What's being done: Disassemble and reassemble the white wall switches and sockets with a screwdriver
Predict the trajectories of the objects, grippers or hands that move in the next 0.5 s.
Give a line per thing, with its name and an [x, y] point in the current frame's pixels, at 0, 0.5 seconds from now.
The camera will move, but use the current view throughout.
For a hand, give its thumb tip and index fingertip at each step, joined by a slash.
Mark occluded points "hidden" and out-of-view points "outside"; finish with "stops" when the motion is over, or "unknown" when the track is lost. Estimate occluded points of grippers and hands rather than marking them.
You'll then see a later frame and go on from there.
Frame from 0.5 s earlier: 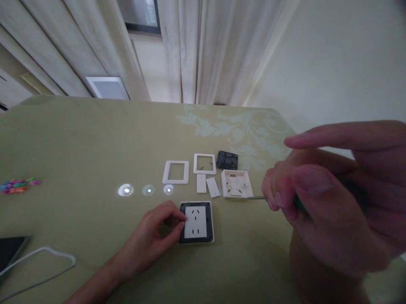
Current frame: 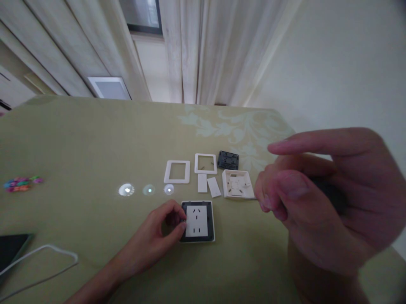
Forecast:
left hand: [185, 220]/[185, 222] [186, 233]/[187, 200]

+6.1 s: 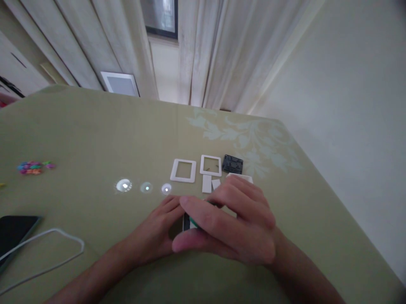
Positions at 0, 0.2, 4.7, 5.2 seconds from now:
green-handled screwdriver: [194, 222] [196, 220] [367, 196] [339, 192]
white wall socket with dark rim and back box: [196, 225] [195, 225] [209, 226] [208, 223]
right hand: [187, 234]/[183, 203] [196, 219]/[182, 202] unknown

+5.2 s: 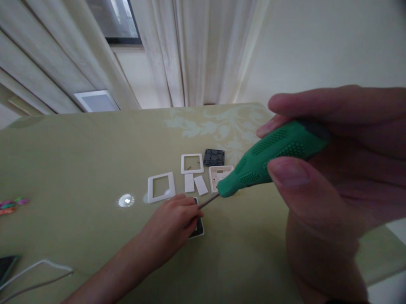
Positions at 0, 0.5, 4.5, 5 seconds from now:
green-handled screwdriver: [243, 168] [231, 170] [192, 198] [188, 201]
left hand: [194, 217]/[197, 225] [196, 213]/[199, 196] [199, 224]/[204, 198] unknown

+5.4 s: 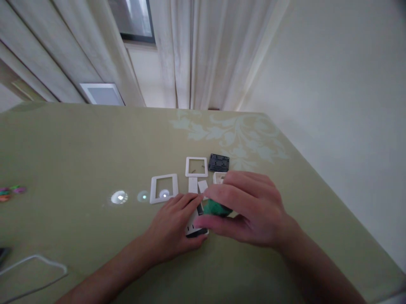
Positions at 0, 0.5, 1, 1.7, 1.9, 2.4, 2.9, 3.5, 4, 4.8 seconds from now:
green-handled screwdriver: [214, 208] [220, 210] [249, 165] [221, 154] [204, 172] [202, 162] [201, 175] [198, 188] [188, 204] [190, 230]
white wall socket with dark rim and back box: [193, 220] [194, 220] [192, 219] [165, 191] [162, 190] [163, 189] [180, 195] [172, 201] [166, 199] [171, 213]
left hand: [199, 228]/[207, 205] [199, 230]/[207, 206] [199, 239]/[205, 192] [154, 175]/[174, 168] [149, 172]/[168, 162] [154, 174]/[169, 163] [166, 179]/[180, 175] [171, 173]/[175, 172] [138, 163]/[146, 164] [157, 173]/[156, 173]
right hand: [195, 223]/[203, 195] [198, 214]/[199, 191] [236, 162]/[249, 159] [233, 161]/[238, 150] [211, 170]/[209, 170] [210, 164]/[200, 160] [186, 189]/[190, 176] [187, 210]/[182, 185] [185, 208]/[175, 193] [187, 216]/[177, 212]

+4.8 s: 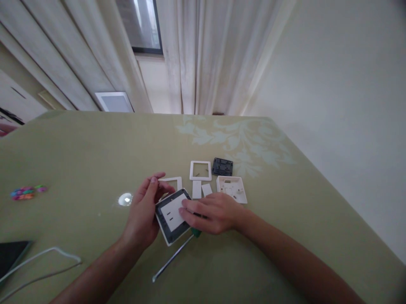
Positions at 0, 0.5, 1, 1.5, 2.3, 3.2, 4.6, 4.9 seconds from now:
green-handled screwdriver: [194, 233] [194, 254] [239, 229] [256, 211] [252, 213] [249, 221] stops
white wall socket with dark rim and back box: [176, 215] [173, 240] [187, 242] [206, 248] stops
left hand: [164, 176]/[163, 176] [146, 223]/[148, 231] [182, 273]/[200, 224] [204, 272]/[216, 230] [208, 272]/[215, 225] [196, 206]/[208, 199] [217, 236]/[217, 244] [216, 235]/[220, 242]
right hand: [191, 219]/[182, 215] [193, 237]/[182, 241] [224, 230]/[222, 227] [244, 202]/[235, 211] [248, 200]/[236, 216] [245, 203]/[238, 223] stops

